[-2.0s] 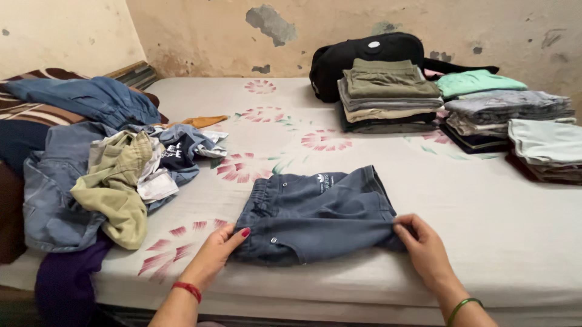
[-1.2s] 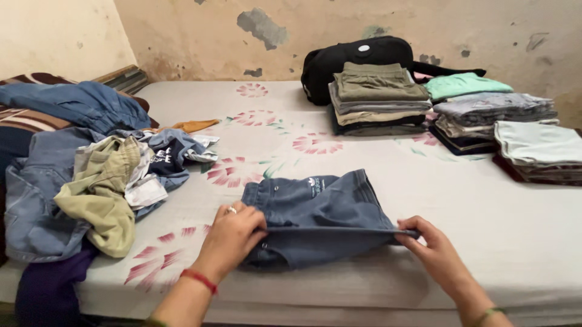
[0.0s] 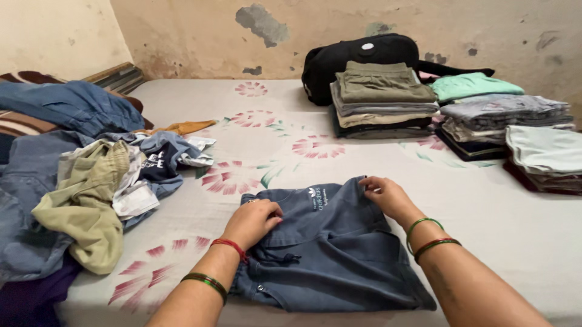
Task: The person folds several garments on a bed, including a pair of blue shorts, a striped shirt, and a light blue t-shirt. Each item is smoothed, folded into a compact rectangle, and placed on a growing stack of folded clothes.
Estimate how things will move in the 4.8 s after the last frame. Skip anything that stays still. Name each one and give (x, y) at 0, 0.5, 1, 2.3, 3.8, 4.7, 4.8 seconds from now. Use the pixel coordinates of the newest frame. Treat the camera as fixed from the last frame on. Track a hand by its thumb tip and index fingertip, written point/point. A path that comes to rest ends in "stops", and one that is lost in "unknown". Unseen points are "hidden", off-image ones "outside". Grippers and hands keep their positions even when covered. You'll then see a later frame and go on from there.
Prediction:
blue shorts: (323, 247) (323, 241) (325, 257) (325, 266) (328, 249) (326, 229) (327, 232)
left hand: (280, 220)/(278, 215) (272, 207)/(275, 204) (269, 240)/(264, 229) (261, 280)/(259, 272) (279, 202)/(279, 203) (242, 259)/(240, 249) (245, 266)/(240, 251)
right hand: (367, 194)/(361, 185) (378, 185)/(373, 177) (423, 229)/(417, 221) (429, 291)/(429, 279) (387, 204)/(387, 203) (301, 259)/(305, 238) (285, 270)/(283, 244)

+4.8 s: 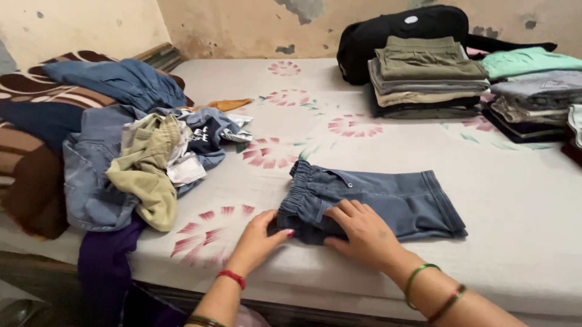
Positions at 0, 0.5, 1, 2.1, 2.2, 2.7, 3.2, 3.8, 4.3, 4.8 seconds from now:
blue shorts: (371, 204) (364, 206) (362, 204) (360, 203) (362, 204) (358, 208) (355, 205) (356, 209) (354, 205) (360, 211)
left hand: (289, 233)/(284, 219) (285, 208)/(275, 193) (344, 240)/(332, 216) (333, 250)/(334, 239) (329, 247)/(336, 238) (321, 243)/(323, 240) (380, 200)/(381, 185) (382, 223)/(369, 194) (351, 191)/(326, 164) (354, 188)/(329, 167)
right hand: (331, 236)/(330, 212) (335, 197)/(333, 188) (338, 197)/(335, 187) (447, 223)/(462, 213) (449, 224)/(460, 206) (436, 241)/(434, 238) (403, 199)/(392, 184) (416, 186)/(430, 179) (419, 199)/(435, 194) (427, 191)/(438, 201)

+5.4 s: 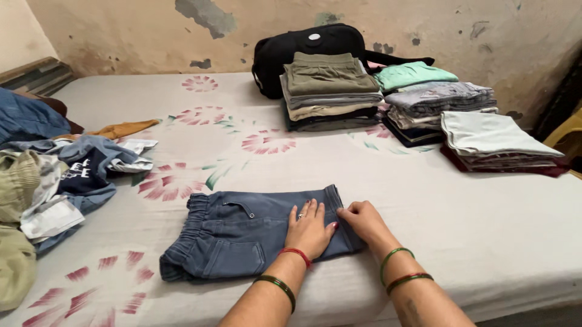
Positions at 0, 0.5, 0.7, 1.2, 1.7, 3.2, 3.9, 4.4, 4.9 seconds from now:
blue shorts: (264, 233) (264, 235) (263, 236) (265, 234) (257, 233) (252, 230) (245, 233) (345, 191) (475, 133)
left hand: (333, 225)/(320, 205) (337, 226)/(331, 204) (336, 227)/(331, 204) (327, 187)/(310, 183) (298, 177)/(308, 181) (201, 236)/(190, 249) (198, 244)/(209, 221) (303, 205)/(305, 176) (442, 147)/(439, 121)
right hand: (340, 210)/(347, 221) (331, 188)/(338, 188) (334, 192)/(339, 190) (333, 205)/(346, 211) (315, 196)/(322, 189) (308, 229)/(323, 232) (297, 240)/(293, 216) (402, 208)/(389, 175) (533, 151)/(520, 122)

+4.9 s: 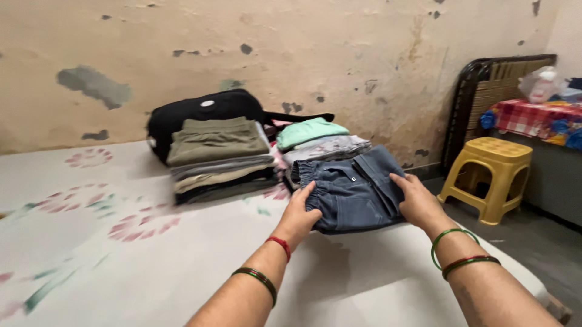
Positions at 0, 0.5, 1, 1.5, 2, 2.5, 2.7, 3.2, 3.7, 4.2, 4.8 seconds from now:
blue shorts: (350, 193) (376, 181) (314, 199) stops
light blue and white striped shirt: (2, 272) (2, 272) (2, 272) (2, 272) (2, 272) outside (32, 242) (73, 241) outside outside outside
left hand: (318, 213)/(314, 183) (365, 194)/(346, 181) (269, 248)/(262, 231) outside/(78, 299) outside outside outside outside outside outside outside
right hand: (408, 205)/(392, 175) (412, 184)/(402, 166) (317, 231)/(314, 212) (164, 303)/(165, 279) outside outside (48, 242)/(64, 230) (130, 240)/(143, 224) outside outside outside

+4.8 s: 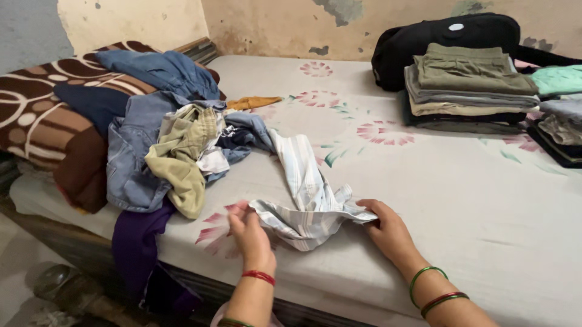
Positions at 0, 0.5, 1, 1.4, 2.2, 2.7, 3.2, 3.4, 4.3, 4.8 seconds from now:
light blue and white striped shirt: (305, 200) (301, 192) (276, 211) (247, 214) (362, 232) (367, 251) (376, 129) (406, 140) (374, 191) (376, 195)
left hand: (252, 212)/(247, 202) (323, 242)/(307, 205) (241, 211)/(252, 201) (167, 180)/(183, 174) (278, 189)/(271, 182) (307, 255)/(295, 239) (319, 108)/(317, 94) (325, 140)/(325, 110) (276, 228)/(292, 209) (287, 219)/(295, 209)
right hand: (368, 227)/(359, 204) (346, 231)/(334, 212) (304, 192)/(285, 165) (305, 193)/(307, 187) (454, 171)/(453, 168) (460, 249)/(456, 225) (489, 125)/(485, 119) (519, 139)/(507, 132) (494, 253)/(481, 248) (500, 252)/(492, 243)

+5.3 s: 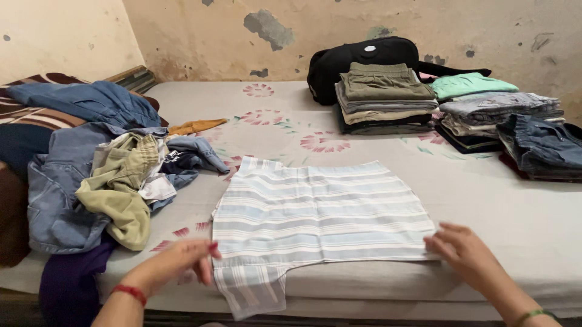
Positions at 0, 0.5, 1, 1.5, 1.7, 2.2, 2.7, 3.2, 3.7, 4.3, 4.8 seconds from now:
light blue and white striped shirt: (318, 216) (322, 215) (320, 213) (314, 209) (314, 207) (313, 207) (348, 209) (358, 210) (354, 206) (331, 213) (329, 216)
left hand: (211, 248)/(216, 258) (294, 234)/(279, 213) (282, 190)/(275, 180) (251, 175)/(236, 173) (251, 168)/(243, 166) (240, 179)/(237, 188) (323, 160)/(324, 159) (306, 217)/(308, 208) (338, 245)/(319, 207) (237, 186)/(235, 172) (209, 192)/(208, 179)
right hand: (425, 241)/(426, 241) (345, 225)/(351, 209) (365, 177)/(367, 169) (376, 168)/(378, 164) (378, 163)/(377, 161) (322, 176)/(327, 162) (366, 179)/(367, 172) (334, 216)/(332, 210) (337, 222)/(351, 228) (317, 183)/(316, 188) (316, 193)/(318, 196)

